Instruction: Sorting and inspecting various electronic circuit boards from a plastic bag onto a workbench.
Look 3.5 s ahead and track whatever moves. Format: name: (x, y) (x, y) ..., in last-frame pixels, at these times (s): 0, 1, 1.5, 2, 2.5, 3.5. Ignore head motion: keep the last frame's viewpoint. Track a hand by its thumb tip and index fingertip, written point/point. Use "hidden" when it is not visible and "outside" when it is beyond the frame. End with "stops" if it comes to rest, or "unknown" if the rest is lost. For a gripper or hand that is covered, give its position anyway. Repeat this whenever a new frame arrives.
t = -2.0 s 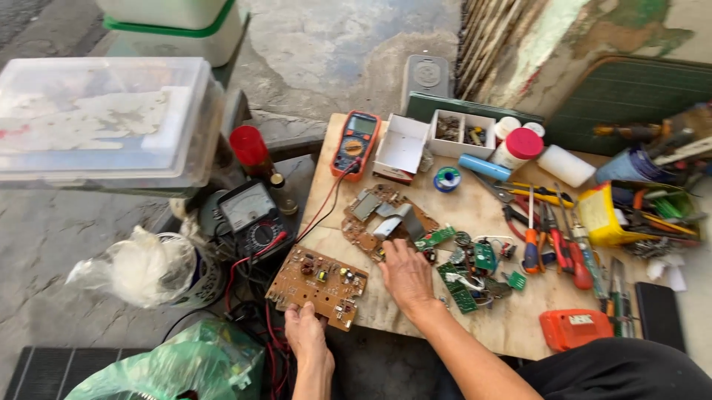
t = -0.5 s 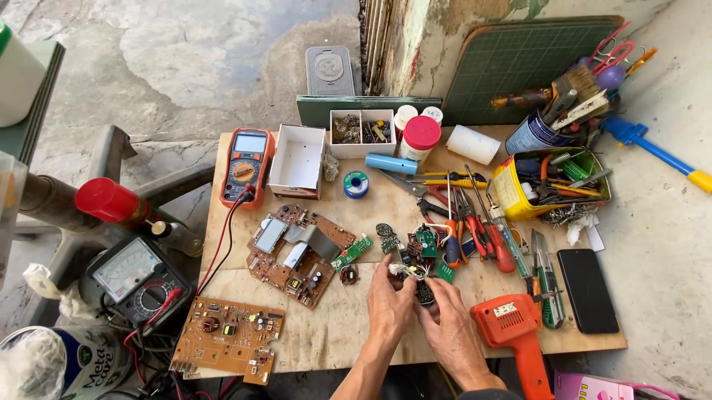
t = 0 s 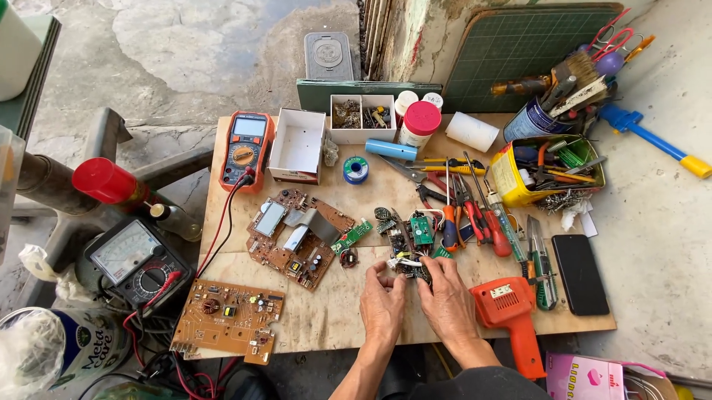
small dark circuit board with yellow transformer: (408, 263) (405, 262) (395, 294) (380, 286) (385, 292) (384, 292)
left hand: (402, 275)/(388, 264) (395, 289)/(395, 273) (384, 289)/(388, 284) (366, 288)/(365, 290) (370, 297)/(368, 304) (369, 299)/(368, 293)
right hand: (419, 281)/(424, 258) (418, 272)/(416, 263) (406, 303)/(401, 287) (421, 286)/(414, 279) (417, 295)/(412, 284) (417, 297)/(411, 285)

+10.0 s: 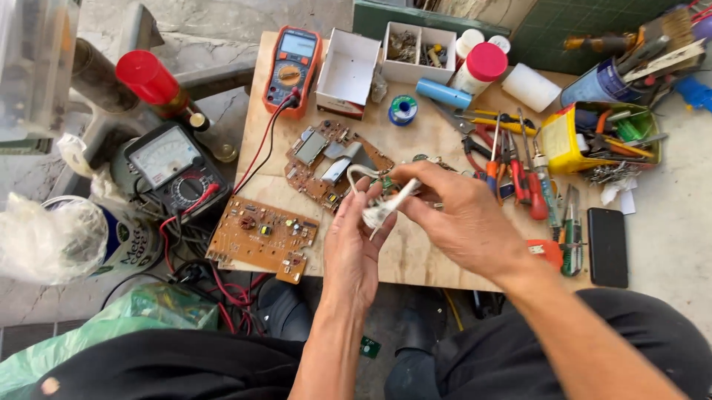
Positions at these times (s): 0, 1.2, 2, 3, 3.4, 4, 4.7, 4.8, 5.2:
small circuit board with white wires and socket: (386, 194) (369, 196) (394, 206) (414, 227) (388, 211) (394, 217) stops
left hand: (364, 193)/(369, 180) (347, 206)/(358, 184) (388, 216)/(410, 202) (389, 215)/(419, 229) (374, 215)/(404, 216) (365, 215)/(387, 213) stops
right hand: (397, 205)/(388, 179) (426, 261)/(435, 233) (405, 220)/(407, 208) (420, 211)/(419, 224) (402, 229)/(398, 215) (420, 228)/(413, 211) (425, 221)/(412, 209) stops

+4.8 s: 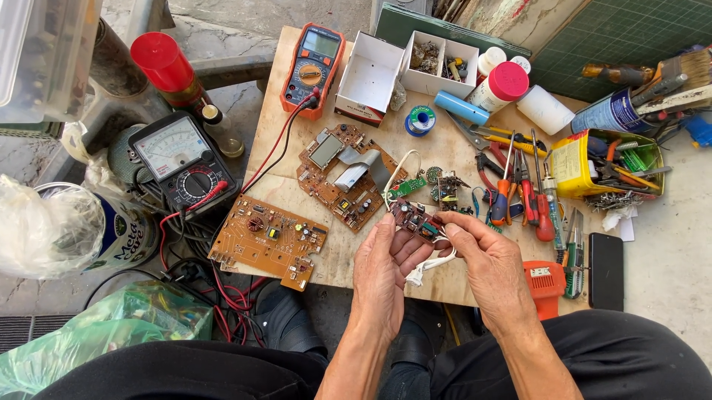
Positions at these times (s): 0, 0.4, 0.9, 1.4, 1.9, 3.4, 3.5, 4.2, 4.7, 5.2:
small circuit board with white wires and socket: (418, 222) (416, 222) (416, 221) (412, 220) (412, 220) (413, 226) (412, 226) (426, 237) (455, 222) (481, 198)
left hand: (389, 216)/(408, 215) (389, 215)/(409, 213) (390, 214)/(410, 212) (388, 214)/(405, 213) (389, 213)/(405, 214) (386, 212)/(390, 222) (386, 212)/(390, 221) (409, 219)/(405, 213) (402, 244)/(399, 233) (401, 239)/(387, 221)
right hand: (449, 227)/(434, 214) (447, 228)/(433, 215) (445, 230)/(433, 217) (462, 236)/(448, 222) (428, 269)/(425, 245) (479, 238)/(464, 237) (479, 238)/(464, 237) (457, 244)/(448, 238) (495, 210)/(488, 203) (480, 233)/(506, 210)

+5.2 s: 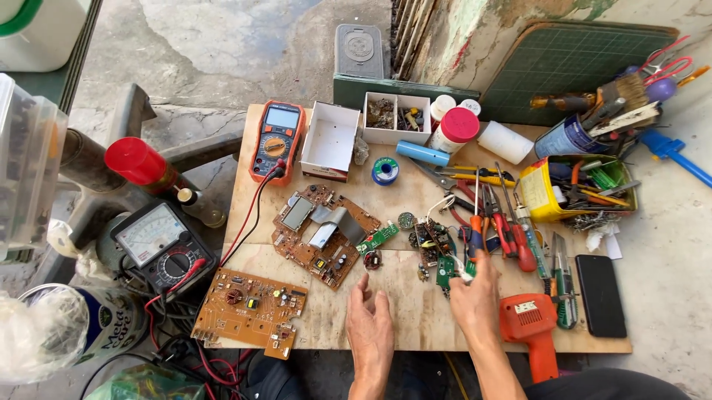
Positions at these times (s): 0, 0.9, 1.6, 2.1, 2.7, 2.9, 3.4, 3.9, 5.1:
brown circuit board with heatsink and ribbon-attached display board: (323, 234) (326, 223) (342, 223) (392, 249) (387, 277) (368, 266) (357, 282) (312, 286) (340, 284)
small circuit board with white wires and socket: (454, 239) (472, 255) (472, 255) (472, 255) (472, 255) (472, 255) (472, 255) (472, 255) hidden
left hand: (380, 292)/(366, 274) (333, 249)/(315, 235) (338, 243)/(325, 223) (324, 242)/(319, 231) (364, 288)/(352, 265) (418, 351)/(413, 313) (311, 292)/(331, 275) (268, 298)/(293, 274) (288, 294)/(304, 290)
right hand: (458, 274)/(481, 247) (397, 239)/(395, 213) (389, 223)/(395, 220) (434, 233)/(426, 222) (418, 260)/(416, 272) (408, 261)/(405, 282) (402, 261)/(373, 269) (483, 282)/(419, 273) (469, 298)/(490, 290)

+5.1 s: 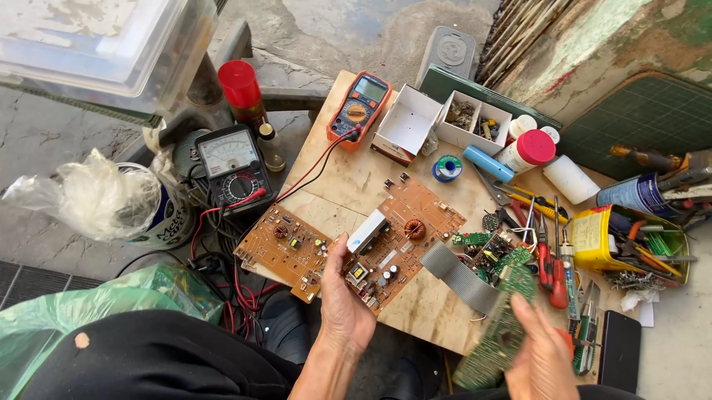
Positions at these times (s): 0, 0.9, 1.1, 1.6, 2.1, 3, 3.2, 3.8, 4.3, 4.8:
brown circuit board with heatsink and ribbon-attached display board: (395, 242) (412, 270) (414, 274) (420, 279) (422, 279) (435, 290) (441, 296) stops
left hand: (344, 236)/(357, 239) (363, 243)/(377, 249) (365, 240)/(379, 247) (369, 239)/(373, 250) (368, 240)/(387, 246) (383, 254)/(397, 262) (392, 256)/(406, 266) stops
right hand: (510, 297)/(524, 303) (474, 295)/(468, 271) (484, 305)/(477, 284) (488, 314)/(480, 296) (484, 310)/(482, 295) (501, 268)/(493, 246) (498, 270)/(495, 248) (508, 263)/(496, 252) stops

